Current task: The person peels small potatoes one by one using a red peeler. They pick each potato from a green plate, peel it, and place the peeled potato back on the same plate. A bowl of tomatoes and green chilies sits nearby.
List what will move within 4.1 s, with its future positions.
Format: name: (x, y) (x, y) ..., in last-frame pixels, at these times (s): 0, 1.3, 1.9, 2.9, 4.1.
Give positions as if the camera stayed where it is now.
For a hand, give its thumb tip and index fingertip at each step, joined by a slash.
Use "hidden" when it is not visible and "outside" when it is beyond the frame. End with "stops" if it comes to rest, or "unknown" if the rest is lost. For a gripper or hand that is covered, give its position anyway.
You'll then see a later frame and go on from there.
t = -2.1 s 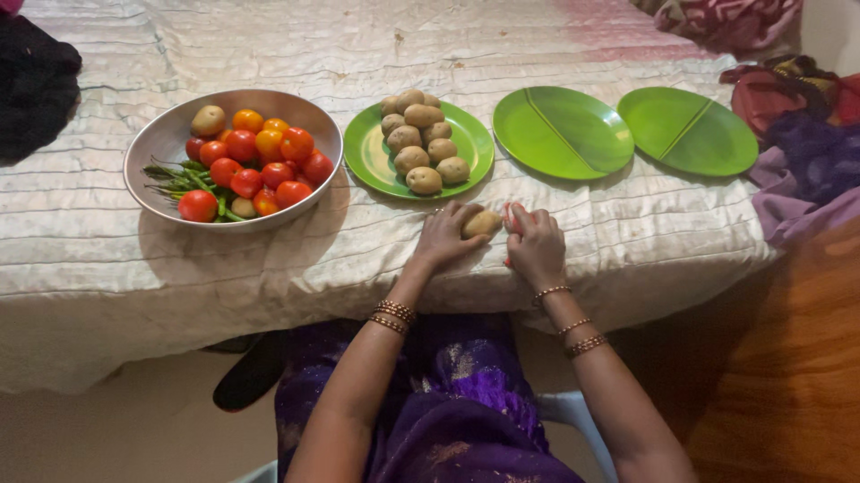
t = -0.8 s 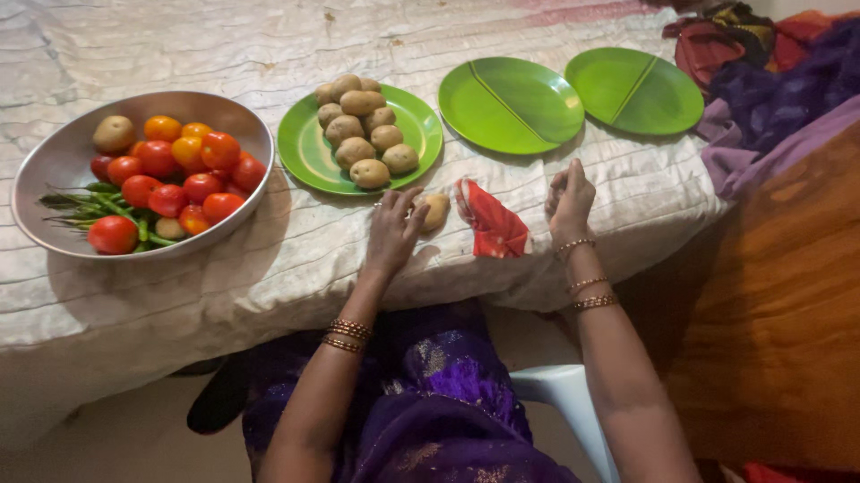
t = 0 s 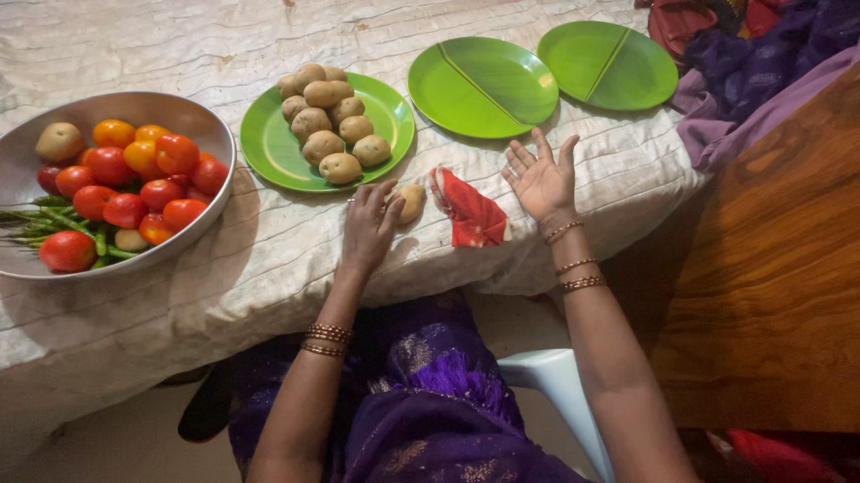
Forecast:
red and white cloth: (469, 211) (403, 203) (437, 195) (441, 193) (404, 206)
left hand: (401, 200)/(394, 181) (416, 222)/(395, 196) (418, 222)/(399, 195) (420, 223)/(399, 195) (415, 223)/(397, 202)
right hand: (580, 138)/(534, 130) (419, 235)/(390, 198) (441, 219)/(428, 180) (437, 221)/(424, 180) (416, 238)/(395, 201)

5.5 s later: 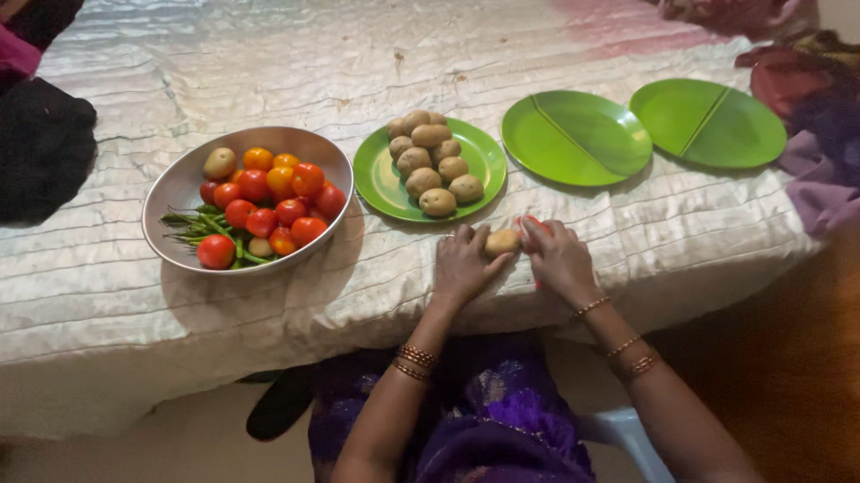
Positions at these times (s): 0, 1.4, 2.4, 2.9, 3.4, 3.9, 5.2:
red and white cloth: (533, 229) (529, 228) (527, 232) (497, 236) (524, 230) (500, 243) (520, 232)
left hand: (510, 257)/(488, 227) (503, 261)/(490, 226) (488, 258)/(491, 226) (492, 254)/(486, 231) (504, 255)/(493, 228) (498, 259)/(483, 225) (507, 261)/(486, 227)
right hand: (531, 250)/(525, 220) (528, 253)/(521, 217) (525, 255)/(518, 224) (492, 265)/(490, 231) (523, 251)/(517, 220) (505, 273)/(489, 235) (519, 260)/(511, 220)

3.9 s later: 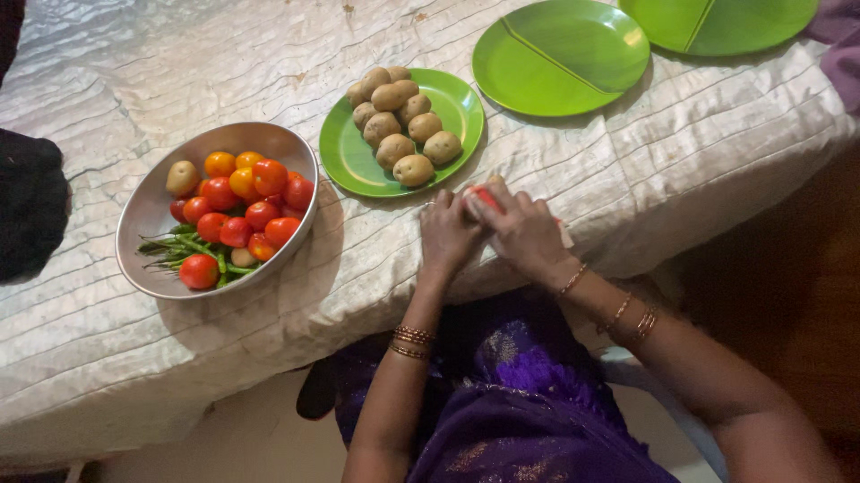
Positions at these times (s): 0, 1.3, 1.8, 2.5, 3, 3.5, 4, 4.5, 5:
small brown potato: (489, 192) (481, 204) (483, 195) (477, 199) (480, 197) (478, 204) (478, 205) (485, 193) (478, 199)
red and white cloth: (485, 203) (507, 186) (492, 199) (499, 190) (512, 180) (504, 184) (502, 189) (473, 211) (509, 186)
right hand: (496, 234)/(472, 196) (511, 217)/(494, 175) (494, 229)/(477, 191) (499, 219)/(481, 182) (512, 206)/(500, 170) (508, 214)/(494, 175) (508, 218)/(497, 180) (490, 240)/(464, 204) (510, 213)/(504, 178)

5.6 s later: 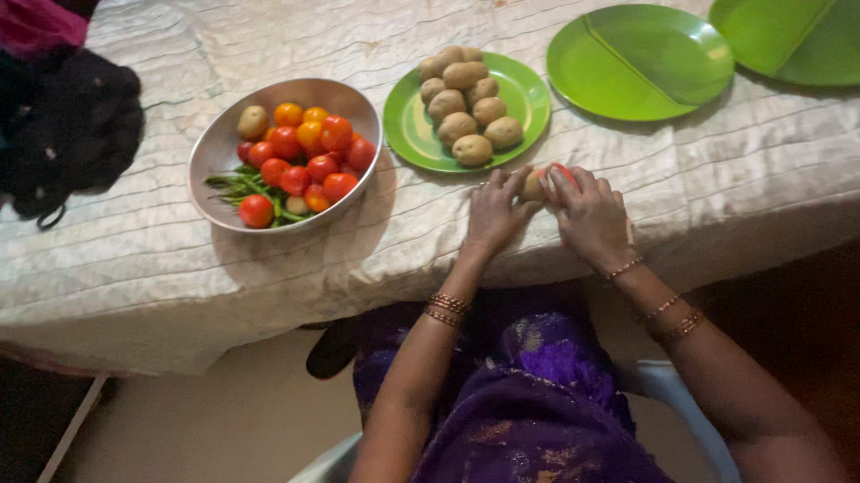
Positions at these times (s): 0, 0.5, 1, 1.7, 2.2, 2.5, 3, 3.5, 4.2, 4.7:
red and white cloth: (560, 178) (569, 177) (584, 172) (563, 177) (576, 175) (534, 197) (578, 175) (544, 186) (555, 180) (572, 170)
right hand: (549, 204)/(553, 169) (566, 205)/(564, 163) (586, 200)/(580, 156) (561, 208)/(556, 167) (569, 204)/(565, 160) (539, 229)/(520, 194) (574, 204)/(569, 166) (540, 225)/(531, 177) (552, 214)/(544, 170) (568, 198)/(564, 160)

